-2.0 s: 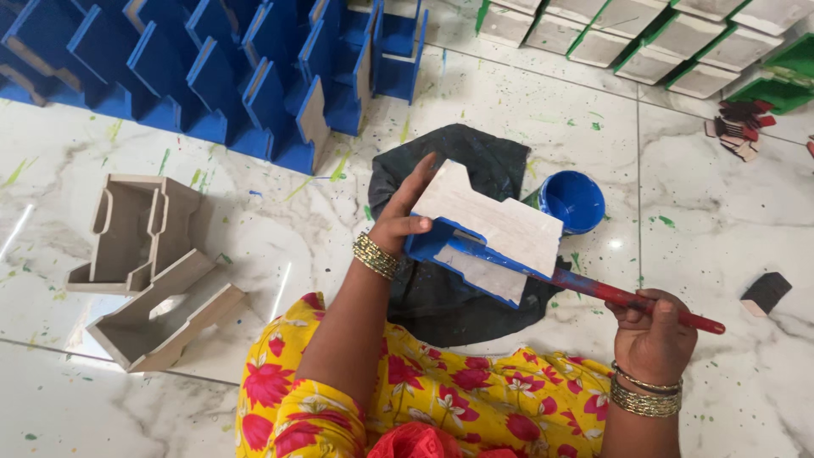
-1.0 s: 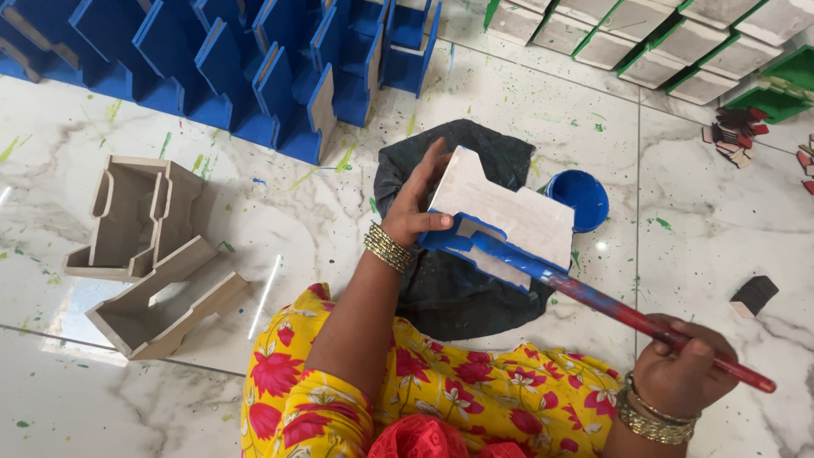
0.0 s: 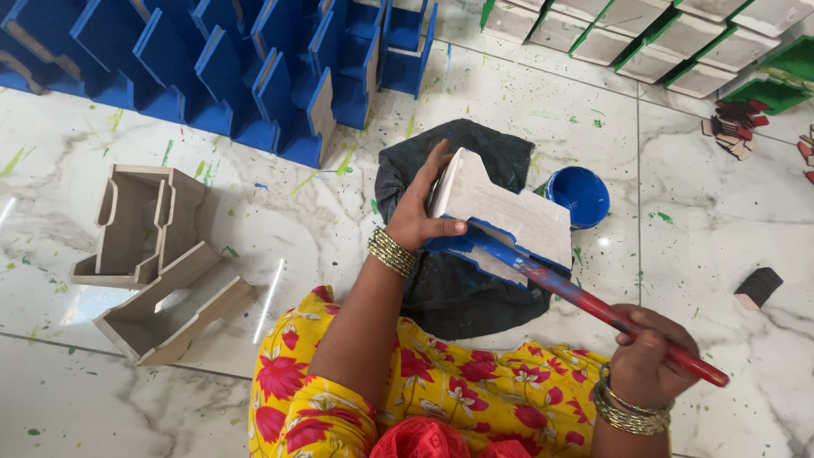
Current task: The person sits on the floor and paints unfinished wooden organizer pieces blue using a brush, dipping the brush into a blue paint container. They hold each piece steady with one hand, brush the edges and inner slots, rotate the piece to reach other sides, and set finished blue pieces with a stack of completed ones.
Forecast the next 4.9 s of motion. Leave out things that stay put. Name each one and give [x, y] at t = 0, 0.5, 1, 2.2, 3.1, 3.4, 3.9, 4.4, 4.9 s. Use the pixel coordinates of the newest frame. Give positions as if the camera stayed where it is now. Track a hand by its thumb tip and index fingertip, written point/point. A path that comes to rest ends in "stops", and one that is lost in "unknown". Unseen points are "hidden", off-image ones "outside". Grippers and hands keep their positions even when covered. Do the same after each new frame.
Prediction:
partly blue-painted wooden organizer: [501, 219] [504, 204] [502, 191] [497, 184] [496, 184] [498, 189] [498, 187] stops
red-handled paintbrush: [588, 303] [586, 299] [590, 306] [592, 310] [583, 311] [570, 293] [577, 297] [580, 303] [577, 308]
left hand: [464, 231]/[445, 142] [477, 231]/[437, 138] [478, 226]/[424, 139] [472, 223]/[411, 140] [471, 226]/[410, 141] stops
right hand: [653, 329]/[636, 325] [643, 327]/[633, 320] [647, 335]/[634, 329] [648, 347]/[634, 337] [633, 338]/[630, 326] [612, 323]/[612, 308] [625, 333]/[622, 316] [634, 337]/[625, 324] [627, 341]/[623, 328]

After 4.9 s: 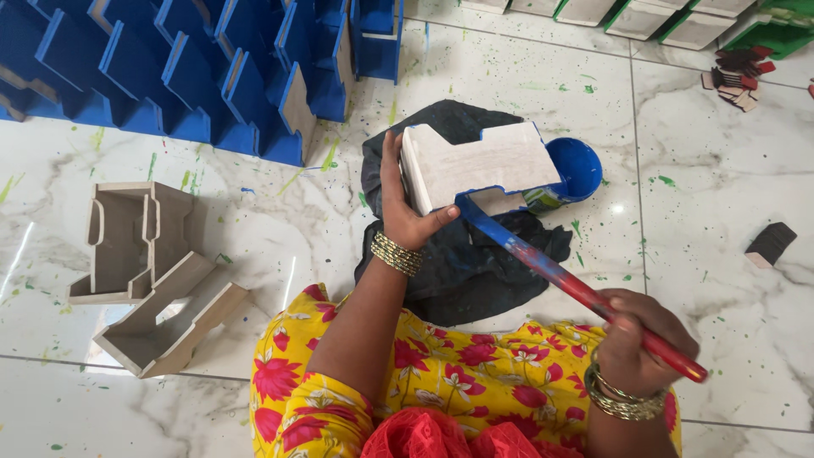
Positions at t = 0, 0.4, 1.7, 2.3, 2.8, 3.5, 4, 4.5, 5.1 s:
red-handled paintbrush: [572, 285] [553, 266] [577, 291] [587, 287] [586, 290] [579, 280] [567, 265] [596, 276] [562, 261]
right hand: [625, 314]/[621, 302] [586, 289]/[588, 279] [626, 320]/[626, 307] [640, 329]/[639, 311] [639, 331]/[641, 313] [632, 313]/[630, 299] [601, 287]/[603, 278] [641, 313]/[649, 302] [585, 311]/[584, 291]

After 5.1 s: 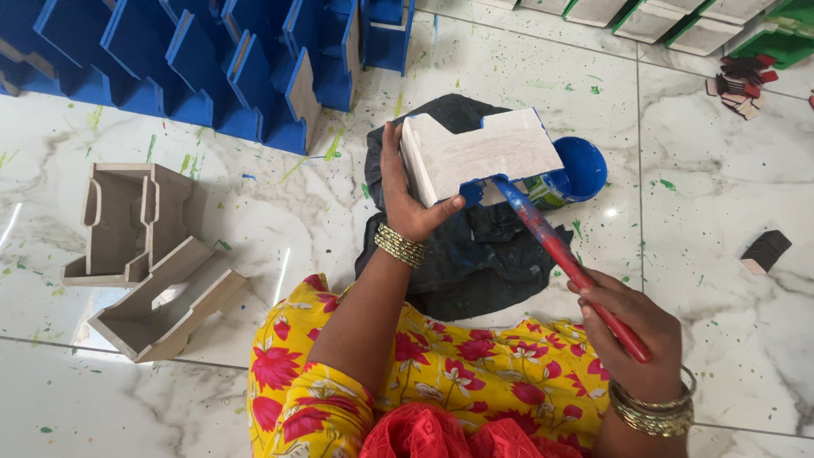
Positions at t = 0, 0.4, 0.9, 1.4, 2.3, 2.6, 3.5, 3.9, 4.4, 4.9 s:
partly blue-painted wooden organizer: [478, 154] [483, 159] [484, 160] [482, 157] [486, 161] [485, 161] [483, 160] [484, 164] stops
red-handled paintbrush: [565, 260] [546, 259] [563, 262] [573, 272] [568, 257] [565, 263] [590, 271] [577, 269] [574, 266] [572, 279]
right hand: [586, 310]/[586, 290] [551, 297]/[561, 281] [574, 295]/[588, 274] [595, 316]/[609, 293] [575, 285]/[588, 270] [580, 297]/[592, 279] [608, 311]/[622, 291] [593, 303]/[603, 284] [579, 292]/[590, 274] [593, 317]/[604, 294]

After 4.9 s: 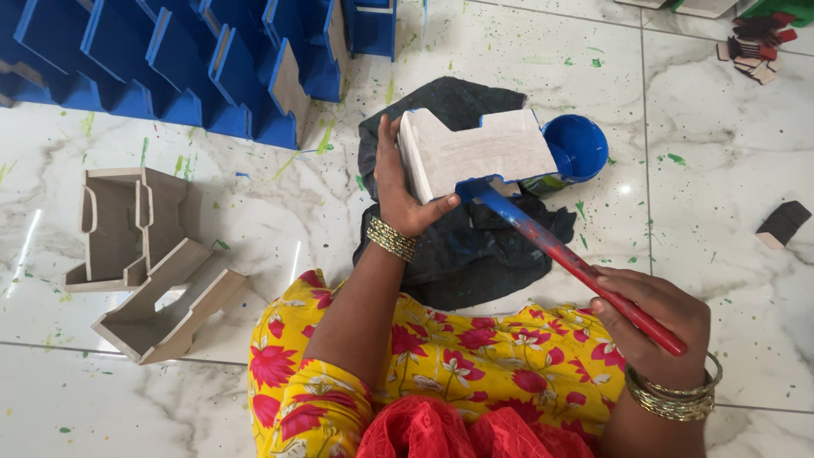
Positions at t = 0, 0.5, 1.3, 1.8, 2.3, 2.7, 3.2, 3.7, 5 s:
partly blue-painted wooden organizer: [474, 153] [471, 151] [468, 150] [477, 153] [476, 152] [474, 153] [440, 131] [447, 150] [452, 151]
red-handled paintbrush: [572, 263] [587, 261] [573, 262] [586, 252] [597, 256] [585, 263] [663, 217] [604, 178] [651, 204]
left hand: [458, 199]/[381, 116] [452, 196]/[376, 114] [451, 198]/[372, 114] [456, 202]/[380, 116] [455, 202]/[378, 115] [457, 200]/[380, 115] [422, 181]/[336, 117] [432, 194]/[352, 122] [436, 199]/[354, 122]
right hand: [595, 302]/[605, 278] [616, 305]/[626, 285] [596, 302]/[604, 279] [590, 275]/[601, 257] [604, 285]/[617, 264] [610, 301]/[621, 281] [684, 249]/[695, 242] [603, 183]/[611, 172] [680, 212]/[683, 206]

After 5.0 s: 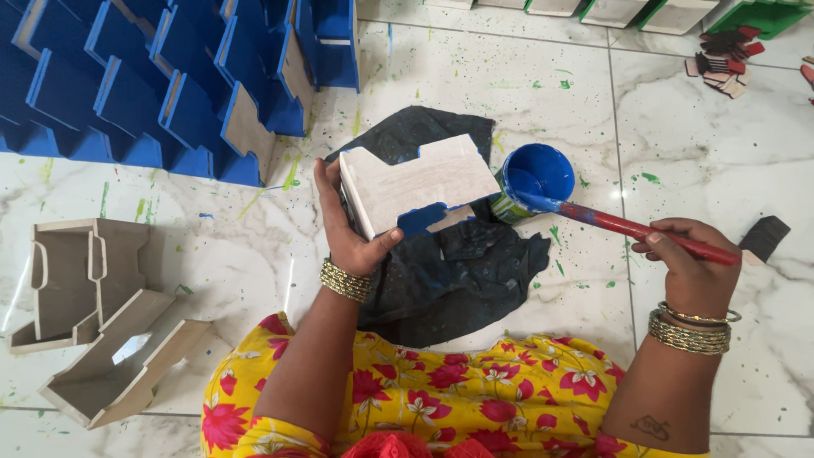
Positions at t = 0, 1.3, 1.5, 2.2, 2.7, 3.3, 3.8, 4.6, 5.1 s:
partly blue-painted wooden organizer: [416, 186] [429, 187] [430, 187] [434, 191] [439, 192] [432, 183] stops
red-handled paintbrush: [626, 228] [628, 231] [634, 227] [651, 236] [632, 263] [578, 289] [569, 299] [588, 298] [562, 269]
left hand: [401, 236]/[315, 160] [386, 230]/[326, 148] [390, 229]/[329, 146] [395, 233]/[334, 147] [393, 234]/[337, 142] [418, 234]/[329, 150] stops
right hand: [654, 236]/[657, 229] [663, 246]/[665, 239] [668, 246]/[671, 238] [693, 259]/[698, 256] [711, 291]/[707, 275] [615, 317]/[626, 305] [606, 330]/[619, 313] [630, 331]/[644, 314] [568, 284]/[579, 272]

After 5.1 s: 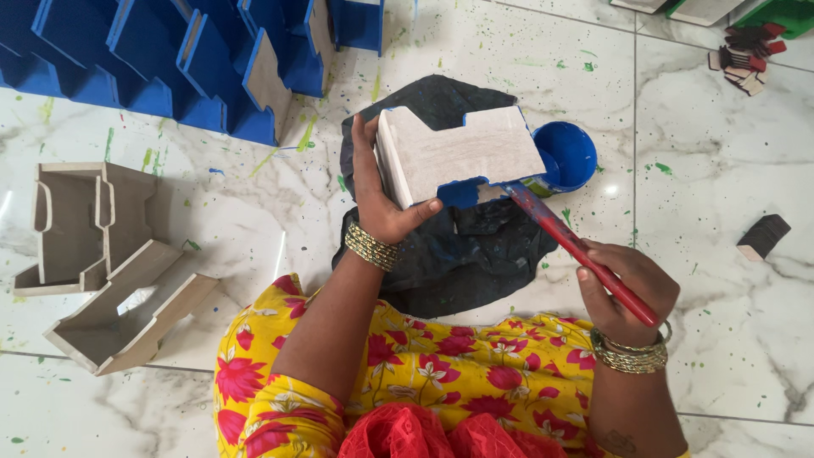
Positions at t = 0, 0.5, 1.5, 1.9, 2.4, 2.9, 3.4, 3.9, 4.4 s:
red-handled paintbrush: [577, 249] [576, 260] [575, 250] [606, 266] [576, 251] [578, 248] [601, 260] [589, 246] [595, 249]
right hand: [581, 264]/[594, 253] [605, 292]/[615, 277] [591, 274]/[602, 260] [625, 296]/[642, 282] [588, 271]/[598, 258] [586, 266]/[597, 254] [617, 286]/[630, 275] [595, 261]/[605, 251] [597, 262]/[608, 256]

